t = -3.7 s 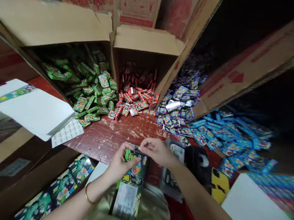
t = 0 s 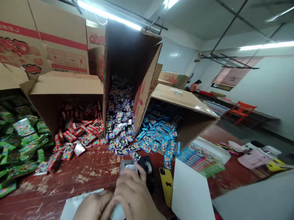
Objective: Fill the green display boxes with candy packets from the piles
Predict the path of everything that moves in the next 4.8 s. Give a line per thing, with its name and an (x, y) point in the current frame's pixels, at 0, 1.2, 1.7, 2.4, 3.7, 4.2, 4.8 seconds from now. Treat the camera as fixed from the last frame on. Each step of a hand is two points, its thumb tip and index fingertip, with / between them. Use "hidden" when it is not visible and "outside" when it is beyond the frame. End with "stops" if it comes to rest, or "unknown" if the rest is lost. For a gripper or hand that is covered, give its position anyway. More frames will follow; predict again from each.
green and black candy pack in clear sleeve: (127, 177) (113, 191) (117, 179) (93, 203) outside outside outside
blue candy packet: hidden hidden hidden (147, 147) (88, 173) (89, 185) (88, 188)
left hand: (113, 196)/(115, 203) (106, 169)/(107, 170) (111, 161)/(110, 161) (92, 172)/(90, 177) (71, 203)/(84, 197) (70, 205)/(82, 200) (67, 206)/(79, 204)
right hand: (124, 189)/(125, 183) (118, 179)/(123, 167) (120, 170)/(133, 157) (146, 148)/(147, 144) (91, 170)/(99, 156) (91, 184)/(95, 176) (90, 184)/(93, 178)

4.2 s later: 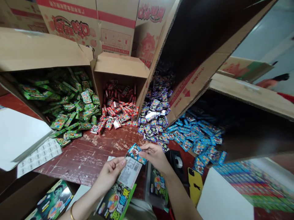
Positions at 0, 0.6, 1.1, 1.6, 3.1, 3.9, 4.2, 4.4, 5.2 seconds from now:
green and black candy pack in clear sleeve: (121, 189) (118, 190) (118, 185) (114, 183) (113, 174) (103, 174) (90, 173) (84, 178) (70, 175)
blue candy packet: (137, 154) (136, 156) (134, 153) (123, 151) hidden hidden hidden hidden hidden
purple candy packet: hidden hidden hidden hidden (150, 130) (111, 147) (89, 156) hidden hidden
red candy packet: hidden hidden hidden hidden hidden hidden hidden (108, 120) (77, 147)
left hand: (127, 162)/(130, 162) (124, 161)/(128, 163) (123, 159)/(125, 160) (115, 152)/(117, 151) (115, 159)/(107, 151) (107, 157)/(101, 153) (95, 154)/(89, 150) (90, 157)/(84, 156) (72, 156)/(70, 147)
right hand: (140, 154)/(141, 150) (138, 153)/(139, 150) (134, 152)/(131, 146) (123, 150)/(124, 146) (148, 133)/(154, 132) (109, 144)/(106, 136) (95, 147)/(99, 147) (102, 124)/(108, 121) (74, 145)/(79, 144)

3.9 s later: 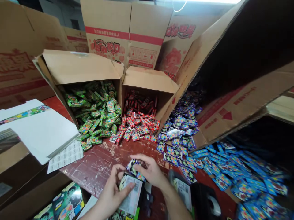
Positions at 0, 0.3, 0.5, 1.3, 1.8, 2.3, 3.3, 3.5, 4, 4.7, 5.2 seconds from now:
green and black candy pack in clear sleeve: (127, 204) (114, 197) (107, 201) (94, 192) (88, 189) (85, 185) (98, 208) (98, 209) (100, 208) (98, 210) (95, 216)
purple candy packet: (136, 169) (114, 175) hidden hidden hidden hidden hidden hidden hidden hidden hidden
red candy packet: hidden hidden (130, 134) (102, 161) (97, 156) hidden hidden hidden hidden hidden hidden
green candy packet: hidden hidden hidden hidden hidden (111, 127) (110, 166) (109, 172) (111, 174) hidden hidden
left hand: (132, 182)/(124, 174) (119, 174)/(112, 166) (114, 176)/(107, 172) (98, 170)/(95, 158) (96, 165)/(93, 152) (89, 159)/(84, 155) (107, 177)/(102, 157) (107, 178)/(104, 170) (107, 179)/(102, 167) (104, 181)/(103, 173) (99, 183)/(100, 182)
right hand: (134, 165)/(130, 154) (120, 167)/(123, 166) (124, 138)/(129, 134) (101, 158)/(103, 157) (95, 157)/(96, 156) (111, 129)/(115, 130) (114, 167)/(112, 161) (114, 179)/(112, 170) (116, 181)/(123, 173) (114, 181)/(118, 174) (106, 179)/(110, 173)

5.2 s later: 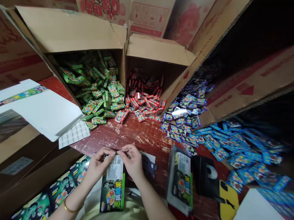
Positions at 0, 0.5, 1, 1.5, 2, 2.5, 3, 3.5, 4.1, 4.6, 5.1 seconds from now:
green and black candy pack in clear sleeve: (113, 182) (115, 182) (119, 179) (122, 176) (122, 177) (121, 176) (121, 179) (123, 178) (121, 177) (118, 185) (118, 188)
white adhesive backing strip: hidden (119, 152) (140, 152) (142, 152) (137, 150) hidden hidden hidden hidden hidden hidden
left hand: (113, 156)/(113, 156) (114, 151)/(115, 152) (128, 150)/(126, 151) (132, 149)/(129, 150) (131, 149)/(129, 150) (130, 148)/(128, 150) (133, 157)/(127, 151) (125, 178)/(125, 173) (127, 165)/(114, 143) (122, 154)/(116, 153) (120, 153)/(121, 152)
right hand: (120, 153)/(122, 148) (122, 152)/(122, 151) (147, 149)/(146, 147) (148, 149)/(148, 150) (143, 152)/(143, 139) (144, 149)/(145, 140) (130, 150)/(133, 136) (134, 152)/(136, 136) (133, 147)/(142, 132) (133, 157)/(141, 147) (131, 153)/(137, 142)

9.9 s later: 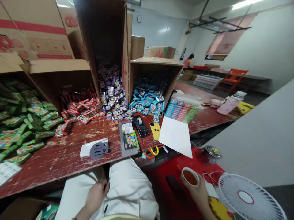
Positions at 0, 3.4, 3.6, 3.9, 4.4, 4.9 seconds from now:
green and black candy pack in clear sleeve: (129, 136) (129, 136) (129, 136) (129, 136) (125, 139) (108, 188)
left hand: (108, 183)/(106, 187) (79, 183)/(88, 174) (52, 160)/(57, 154) (58, 150)/(67, 146) (99, 164)/(100, 146) (80, 179)/(85, 178)

